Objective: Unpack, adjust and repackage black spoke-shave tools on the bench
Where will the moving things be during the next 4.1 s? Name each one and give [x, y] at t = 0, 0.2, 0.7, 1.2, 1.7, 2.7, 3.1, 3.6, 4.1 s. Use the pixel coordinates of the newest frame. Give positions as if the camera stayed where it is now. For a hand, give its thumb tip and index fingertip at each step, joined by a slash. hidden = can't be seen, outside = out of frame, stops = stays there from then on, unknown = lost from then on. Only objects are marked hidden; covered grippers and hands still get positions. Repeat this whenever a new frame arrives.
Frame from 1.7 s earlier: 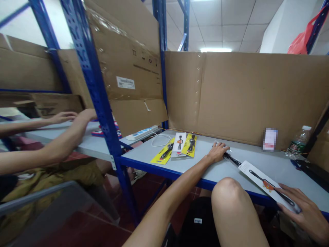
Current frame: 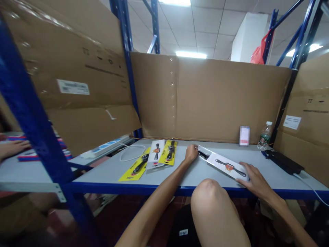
yellow and white backing card: [228, 167] [231, 167] [234, 165] [232, 165] [223, 161] [222, 161] [221, 160] [221, 158] [223, 162]
black spokeshave: [205, 156] [204, 154] [205, 155] [204, 155] hidden hidden hidden hidden [223, 159]
clear plastic blister cover: [205, 154] [204, 152] [206, 153] [206, 152] hidden hidden hidden hidden [224, 159]
left hand: [196, 149]/[199, 147] [196, 149]/[198, 147] [196, 148]/[199, 148] [201, 150]/[203, 149] [200, 151]/[203, 149] [202, 151]/[203, 149] [201, 150]/[202, 149] [203, 150]/[202, 146] [203, 153]/[205, 153]
right hand: [239, 176]/[239, 164] [261, 170]/[261, 174] [252, 172]/[260, 179] [252, 169]/[260, 177] [239, 165]/[244, 171] [238, 165]/[243, 171] [238, 165]/[242, 171] [239, 165]/[244, 169] [246, 171]/[243, 174]

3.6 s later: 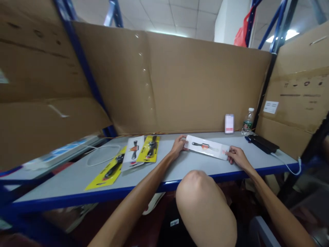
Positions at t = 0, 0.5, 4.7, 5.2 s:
yellow and white backing card: [208, 148] [209, 151] [206, 152] [200, 152]
black spokeshave: hidden [209, 148] [202, 148] [199, 147]
clear plastic blister cover: hidden [210, 149] [203, 148] [199, 148]
left hand: [188, 142]/[187, 138] [189, 145]/[190, 144] unknown
right hand: [224, 152]/[229, 155] [231, 157]/[228, 160] [206, 150]/[204, 149] [206, 148]/[205, 148]

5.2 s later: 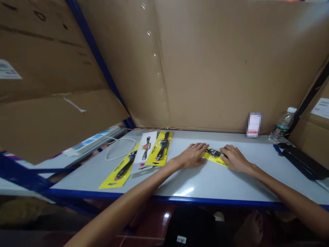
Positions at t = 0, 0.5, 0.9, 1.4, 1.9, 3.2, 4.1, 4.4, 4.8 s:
yellow and white backing card: [214, 157] [214, 157] [210, 153] [206, 150] [205, 148] [204, 149] [205, 152] stops
black spokeshave: [214, 153] [211, 153] [209, 151] [203, 147] [202, 146] [202, 147] [204, 150] stops
clear plastic blister cover: [214, 154] [212, 155] [209, 152] [204, 148] [203, 147] [203, 147] [205, 150] stops
left hand: [206, 160]/[212, 147] [205, 159]/[199, 151] [204, 160]/[203, 145] [204, 156]/[204, 141] [204, 154]/[203, 143] [204, 154]/[203, 144] [209, 155]/[210, 150] stops
right hand: [221, 156]/[221, 153] [226, 164]/[228, 156] [223, 156]/[224, 146] [227, 143]/[226, 141] [226, 141]/[223, 143] [226, 144]/[224, 145] [227, 150]/[228, 152] stops

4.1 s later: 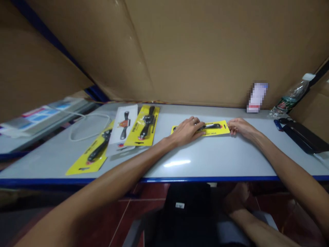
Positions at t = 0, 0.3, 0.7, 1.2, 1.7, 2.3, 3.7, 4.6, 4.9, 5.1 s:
left hand: [205, 133]/[206, 127] [204, 132]/[205, 125] [205, 132]/[206, 125] [202, 135]/[205, 127] [202, 137]/[206, 130] [206, 136]/[207, 128] [207, 139]/[208, 127] [210, 139]/[210, 125] stops
right hand: [225, 127]/[227, 129] [225, 127]/[227, 128] [225, 128]/[228, 128] [225, 129]/[228, 130] [227, 129]/[226, 130] [228, 127]/[229, 129] [226, 126]/[226, 130] [231, 119]/[229, 126] [228, 116]/[229, 124] [228, 116]/[230, 125]

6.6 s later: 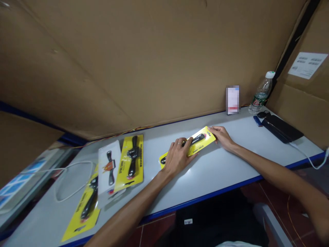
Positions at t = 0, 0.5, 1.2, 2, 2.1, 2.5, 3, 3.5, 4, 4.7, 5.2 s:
yellow and white backing card: [188, 148] [188, 150] [190, 152] [188, 153] [187, 156] [193, 153] [236, 151] [266, 151] [251, 143] [233, 133] [231, 130]
black spokeshave: [185, 146] [182, 148] [185, 145] [185, 146] [185, 150] [187, 150] [195, 156] stops
clear plastic blister cover: [187, 147] [184, 149] [187, 146] [187, 147] [187, 151] [189, 151] [196, 157] [195, 159] [183, 130] [178, 129] [177, 129]
left hand: [197, 152]/[194, 138] [196, 150]/[191, 140] [195, 154]/[192, 137] [196, 156]/[192, 141] [197, 157]/[193, 143] [196, 151]/[194, 149] [205, 157]/[203, 155] [201, 158]/[201, 157] [193, 134]/[193, 130] [176, 134]/[179, 126] [176, 137]/[177, 127]
right hand: [207, 128]/[212, 136] [206, 138]/[203, 131] [210, 128]/[210, 136] [208, 131]/[209, 138] [208, 134]/[210, 139] [214, 138]/[218, 143] [256, 143]/[263, 150] [295, 151]/[299, 157] unknown

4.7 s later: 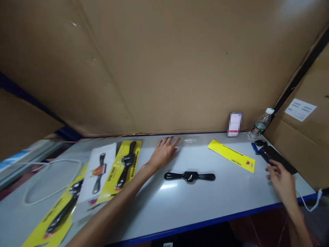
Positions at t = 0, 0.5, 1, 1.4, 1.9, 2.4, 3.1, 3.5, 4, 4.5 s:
yellow and white backing card: [231, 155] [230, 151] [221, 144] [221, 144] [221, 145] stops
clear plastic blister cover: [178, 142] [178, 141] [168, 140] stops
left hand: [175, 147]/[180, 139] [175, 150]/[178, 140] [166, 149]/[168, 139] [169, 154]/[171, 147] [169, 156]/[172, 149] [167, 151]/[171, 146] [119, 178]/[109, 171] [130, 176]/[118, 169] [137, 158]/[121, 155] [133, 157]/[118, 156]
right hand: [264, 163]/[265, 161] [233, 165]/[234, 159] [225, 155]/[225, 152] [222, 149]/[218, 146] [220, 150]/[212, 144] [221, 150]/[212, 144] [218, 149]/[210, 143] stops

